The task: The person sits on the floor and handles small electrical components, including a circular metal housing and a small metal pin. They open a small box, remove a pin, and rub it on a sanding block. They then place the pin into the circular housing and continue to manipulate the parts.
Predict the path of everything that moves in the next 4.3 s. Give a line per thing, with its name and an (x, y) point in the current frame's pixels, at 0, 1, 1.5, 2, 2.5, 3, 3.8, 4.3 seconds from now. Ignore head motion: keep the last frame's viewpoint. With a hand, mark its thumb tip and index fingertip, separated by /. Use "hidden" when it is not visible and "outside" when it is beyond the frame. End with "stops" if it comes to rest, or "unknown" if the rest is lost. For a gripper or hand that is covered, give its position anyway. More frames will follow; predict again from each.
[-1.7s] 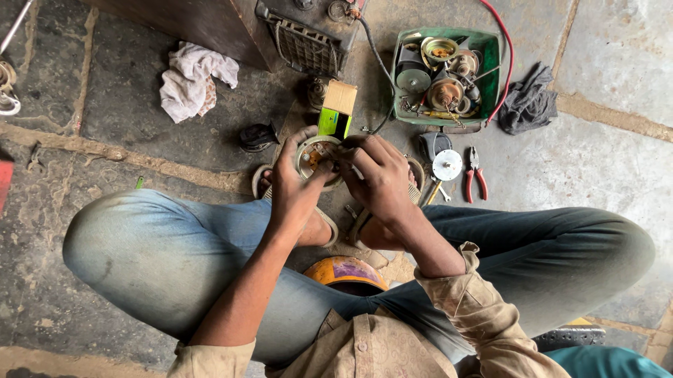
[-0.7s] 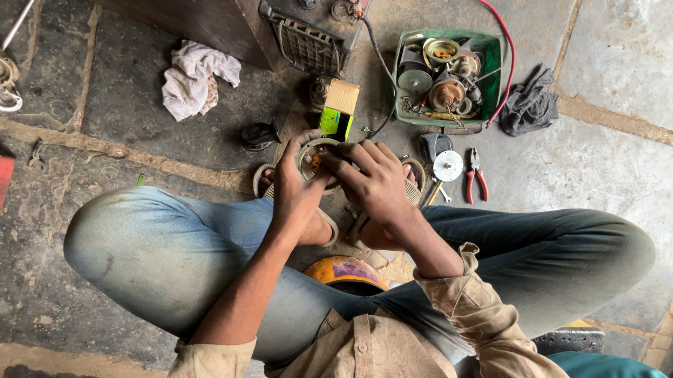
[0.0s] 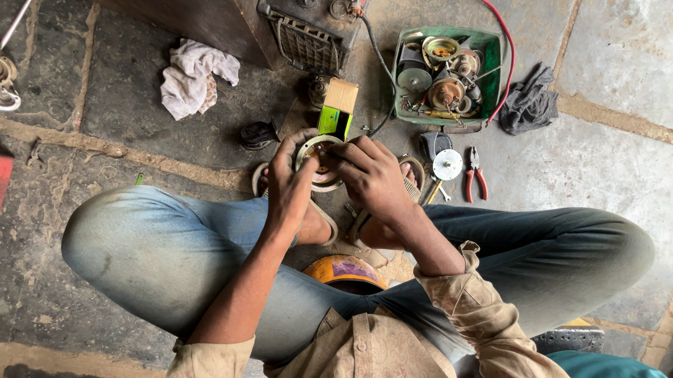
circular metal housing: (321, 164) (318, 169) (319, 173) (320, 175) (327, 176) (331, 178) (327, 180) (327, 183)
left hand: (313, 159)/(317, 135) (313, 155)/(316, 142) (317, 159)/(315, 146) (316, 161)/(321, 146) (327, 165)/(328, 145) (328, 170)/(328, 153) stops
right hand: (345, 177)/(324, 156) (337, 176)/(325, 161) (338, 178)/(330, 158) (337, 174)/(332, 160) (335, 167)/(336, 143) (338, 172)/(339, 145) (337, 173)/(331, 146) (333, 176)/(337, 150)

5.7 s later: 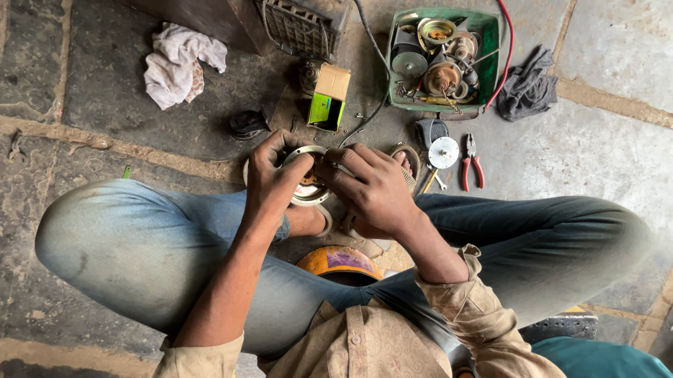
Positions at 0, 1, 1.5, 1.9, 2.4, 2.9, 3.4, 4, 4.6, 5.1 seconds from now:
left hand: (308, 155)/(312, 153) (304, 156)/(312, 153) (304, 158)/(311, 155) (299, 157)/(311, 155) (305, 163)/(308, 162) (313, 160)/(312, 157) (299, 151)/(298, 143) (293, 151)/(290, 142) (297, 161)/(298, 152) (302, 162)/(305, 154)
right hand: (334, 189)/(322, 170) (334, 191)/(320, 171) (335, 198)/(318, 171) (326, 187)/(316, 164) (325, 189)/(317, 168) (334, 186)/(326, 164) (343, 193)/(343, 184) (345, 165)/(351, 151) (410, 94)/(412, 90) (404, 69)/(407, 70)

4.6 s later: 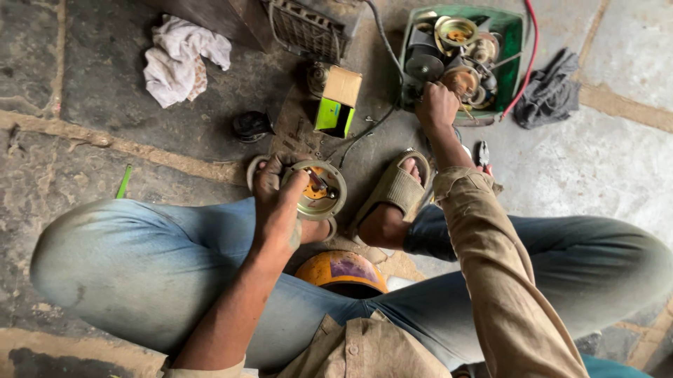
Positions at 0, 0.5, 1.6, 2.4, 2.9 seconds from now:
circular metal housing: (316, 190) (319, 190) (324, 136) hidden hidden
small metal pin: hidden (424, 71) (415, 16) hidden hidden
left hand: (303, 173)/(305, 164) (308, 174)/(311, 166) (330, 124)/(337, 90) (336, 34)/(350, 10) (334, 41)/(355, 0)
right hand: (422, 95)/(425, 90) (418, 71)/(421, 72) (416, 24)/(420, 11) outside outside

